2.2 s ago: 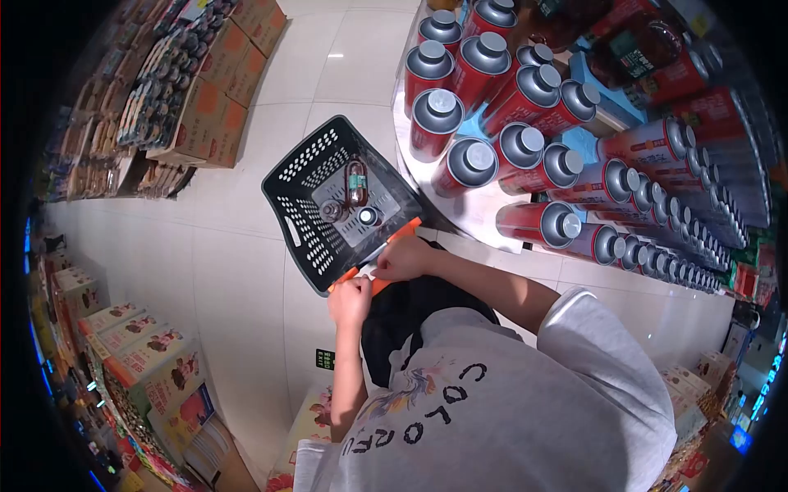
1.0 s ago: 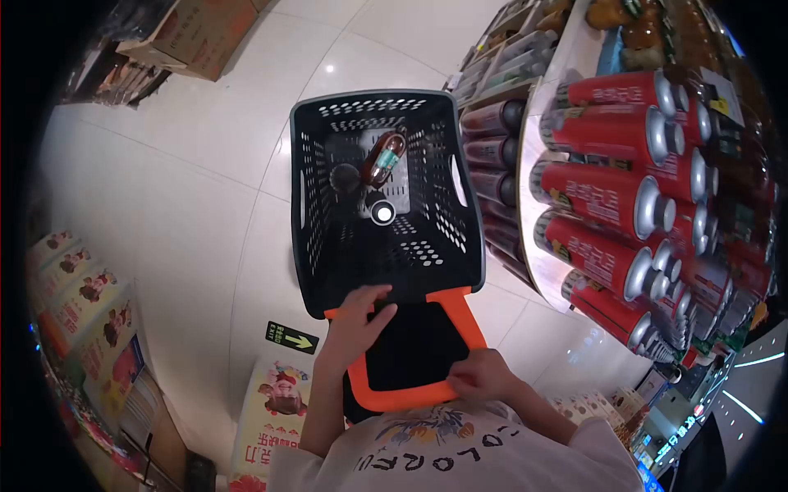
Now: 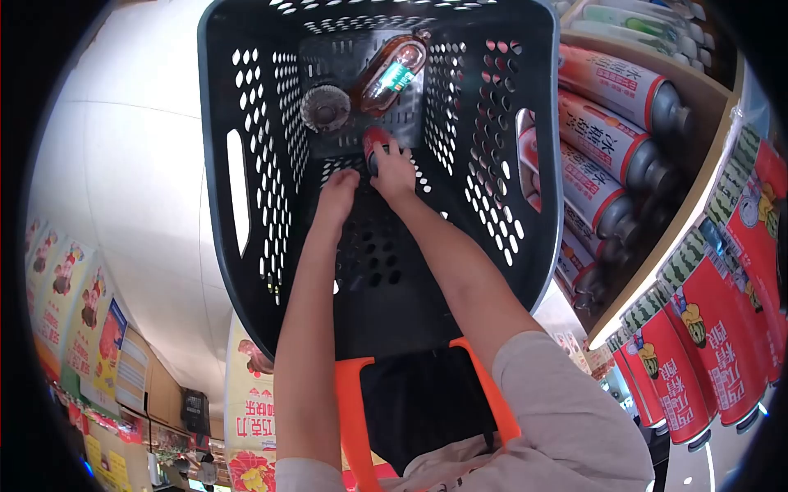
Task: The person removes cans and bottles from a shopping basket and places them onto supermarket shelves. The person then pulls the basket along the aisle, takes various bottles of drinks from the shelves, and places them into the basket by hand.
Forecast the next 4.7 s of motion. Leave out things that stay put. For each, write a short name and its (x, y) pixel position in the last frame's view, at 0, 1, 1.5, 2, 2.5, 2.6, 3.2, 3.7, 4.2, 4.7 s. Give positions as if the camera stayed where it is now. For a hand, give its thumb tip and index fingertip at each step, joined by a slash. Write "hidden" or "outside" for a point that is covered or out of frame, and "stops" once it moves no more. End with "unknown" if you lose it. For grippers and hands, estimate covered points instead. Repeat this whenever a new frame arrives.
black shopping basket with orange handle: (376, 178) (376, 178) (376, 178) (376, 178) (376, 178) (376, 178) (430, 209) (436, 180) outside hidden
tall red can with silver cap: (377, 148) (467, 485) (623, 393) (633, 319) (642, 285) (643, 283) (644, 265) stops
left hand: (354, 172)/(354, 173) outside (630, 463)/(629, 438) (648, 391)/(649, 383) (654, 366)/(643, 388) (652, 366)/(643, 388) (445, 489)/(422, 477) outside/(410, 489) outside unknown
right hand: (376, 182)/(379, 144) outside outside (632, 460)/(665, 456) (650, 437)/(687, 435) (649, 440)/(682, 441) (495, 487)/(499, 474) outside/(479, 473) outside unknown

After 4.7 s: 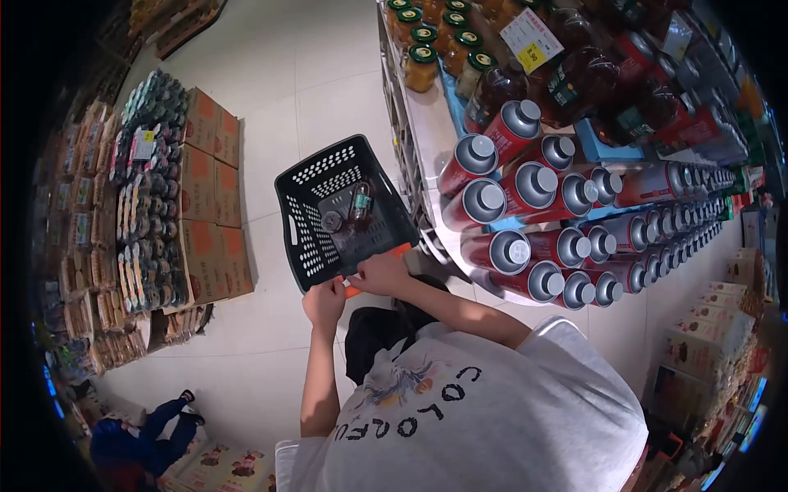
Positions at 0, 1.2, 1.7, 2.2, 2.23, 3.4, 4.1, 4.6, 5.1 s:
black shopping basket with orange handle: (345, 214) (317, 126) (333, 152) stops
brown tea bottle with green label: (332, 221) (332, 221) (332, 221) (351, 214) (352, 214) (351, 212) (362, 206) (320, 191) (426, 133)
left hand: (337, 281)/(336, 290) (307, 179)/(307, 191) (324, 173)/(324, 177) (328, 181)/(331, 184) (327, 180)/(331, 183) (322, 180)/(328, 183) (313, 159)/(334, 163) (275, 122)/(303, 125) (395, 99)/(425, 113)
right hand: (351, 281)/(367, 278) (321, 192)/(336, 196) (326, 173)/(325, 156) (331, 177)/(330, 163) (331, 177)/(330, 163) (326, 179)/(331, 166) (327, 150)/(321, 137) (249, 136)/(274, 105) (383, 102)/(406, 78)

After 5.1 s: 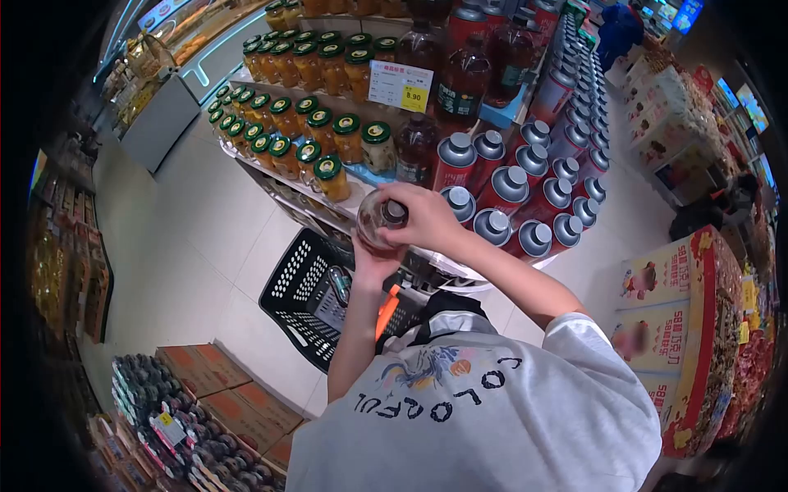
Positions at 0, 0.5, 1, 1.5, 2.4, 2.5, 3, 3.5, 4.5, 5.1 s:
black shopping basket with orange handle: (323, 299) (323, 299) (323, 299) (323, 299) (297, 283) (290, 278) (283, 266) (296, 281) (292, 284) (283, 285)
brown tea bottle with green label: (382, 221) (396, 206) (393, 208) (399, 201) (410, 200) stops
brown tea bottle with green label: (339, 284) (339, 284) (339, 284) (339, 284) (339, 284) (339, 284) (339, 284) (339, 284) (339, 284) (323, 274)
left hand: (356, 221)/(387, 210) (401, 196)/(424, 200) (400, 204)/(415, 208) (365, 236)/(382, 246) (305, 327)/(311, 325) (299, 320)/(306, 319) (294, 310)/(301, 309) (272, 322)/(273, 322) (257, 302)/(258, 298) (275, 287)/(274, 284)
right hand: (385, 235)/(382, 201) (405, 205)/(407, 183) (398, 205)/(397, 185) (392, 196)/(391, 170) (326, 293)/(334, 294) (318, 286)/(327, 287) (308, 276)/(314, 273) (313, 282)/(320, 275) (330, 286)/(336, 284) (299, 259)/(314, 250)

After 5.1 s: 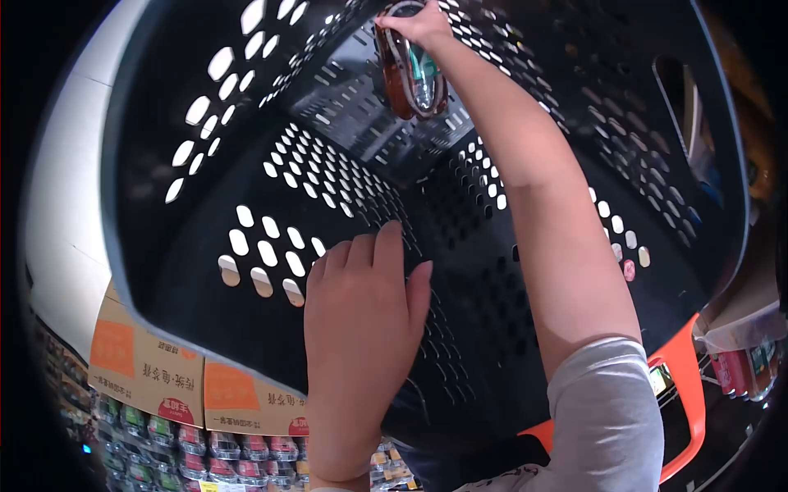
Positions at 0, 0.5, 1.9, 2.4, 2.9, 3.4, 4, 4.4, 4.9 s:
black shopping basket with orange handle: (412, 203) (434, 200) (558, 292) (558, 292) (558, 292) (558, 292) (558, 292) (569, 282) (358, 162)
brown tea bottle with green label: (412, 64) (429, 121) (505, 392) outside hidden hidden hidden hidden hidden
left hand: (415, 267)/(389, 232) (418, 258)/(391, 228) (287, 481)/(325, 320) outside unknown
right hand: (377, 20)/(426, 5) (415, 69)/(454, 70) unknown

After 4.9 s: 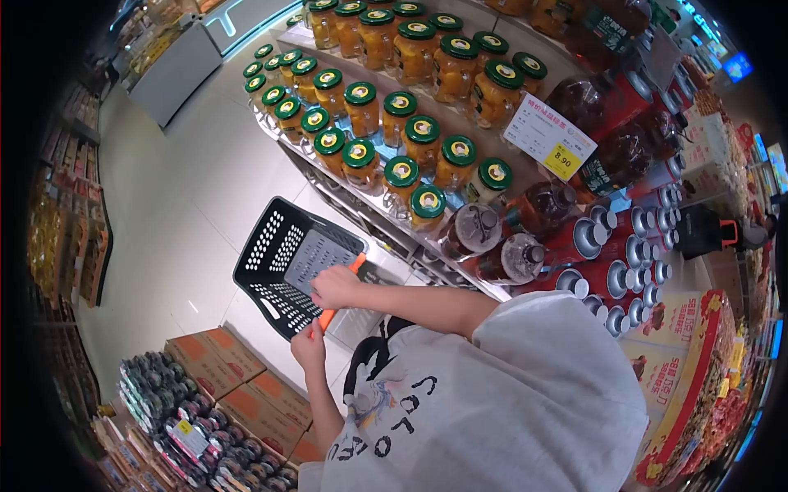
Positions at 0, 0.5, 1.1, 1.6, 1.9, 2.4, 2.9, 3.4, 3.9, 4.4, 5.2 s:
black shopping basket with orange handle: (299, 264) (261, 230) (237, 177) (236, 142) (244, 121) (268, 90) (302, 70) (330, 59) (347, 55) stops
left hand: (315, 320)/(317, 332) (237, 264)/(241, 277) (195, 197)/(197, 204) (187, 145)/(188, 152) (188, 114)/(187, 119) (219, 70)/(217, 74) (256, 41)/(255, 45) (288, 25)/(286, 29) (310, 19)/(308, 23) (308, 19)/(310, 24) (372, 0)/outside
right hand: (315, 297)/(325, 293) (242, 246)/(251, 245) (204, 181)/(214, 184) (198, 133)/(204, 138) (194, 105)/(199, 111) (216, 65)/(224, 70) (251, 37)/(257, 42) (284, 20)/(290, 26) (309, 12)/(312, 18) (319, 12)/(320, 15) (361, 1)/(367, 0)

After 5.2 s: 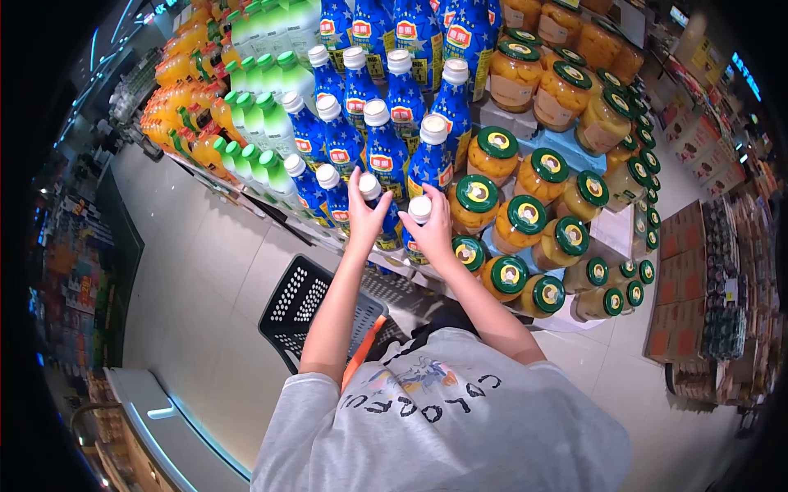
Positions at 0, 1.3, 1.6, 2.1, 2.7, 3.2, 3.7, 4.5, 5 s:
black shopping basket with orange handle: (323, 317) (323, 317) (323, 317) (323, 317) (323, 317) (323, 317) (323, 317) (261, 309) (247, 279)
blue drink bottle with white cap: (377, 214) (301, 329) (270, 379) (249, 385) (298, 331) (308, 336) (286, 328) stops
blue drink bottle with white cap: (417, 229) (417, 236) (404, 237) (274, 292) (311, 312) (322, 326) (319, 324) (319, 324) hidden
left hand: (387, 193)/(353, 168) (263, 323)/(252, 324) (239, 379)/(231, 382) (248, 378)/(239, 379) (321, 330)/(313, 330) (336, 349)/(329, 349) (327, 346)/(321, 343) (297, 365)/(289, 359) (264, 334)/(256, 331)
right hand: (403, 215)/(422, 192) (399, 221)/(414, 210) (389, 212)/(399, 200) (293, 267)/(288, 251) (320, 322)/(315, 315) (338, 337)/(334, 331) (348, 334)/(344, 322) (284, 325)/(292, 323) (251, 293)/(260, 294)

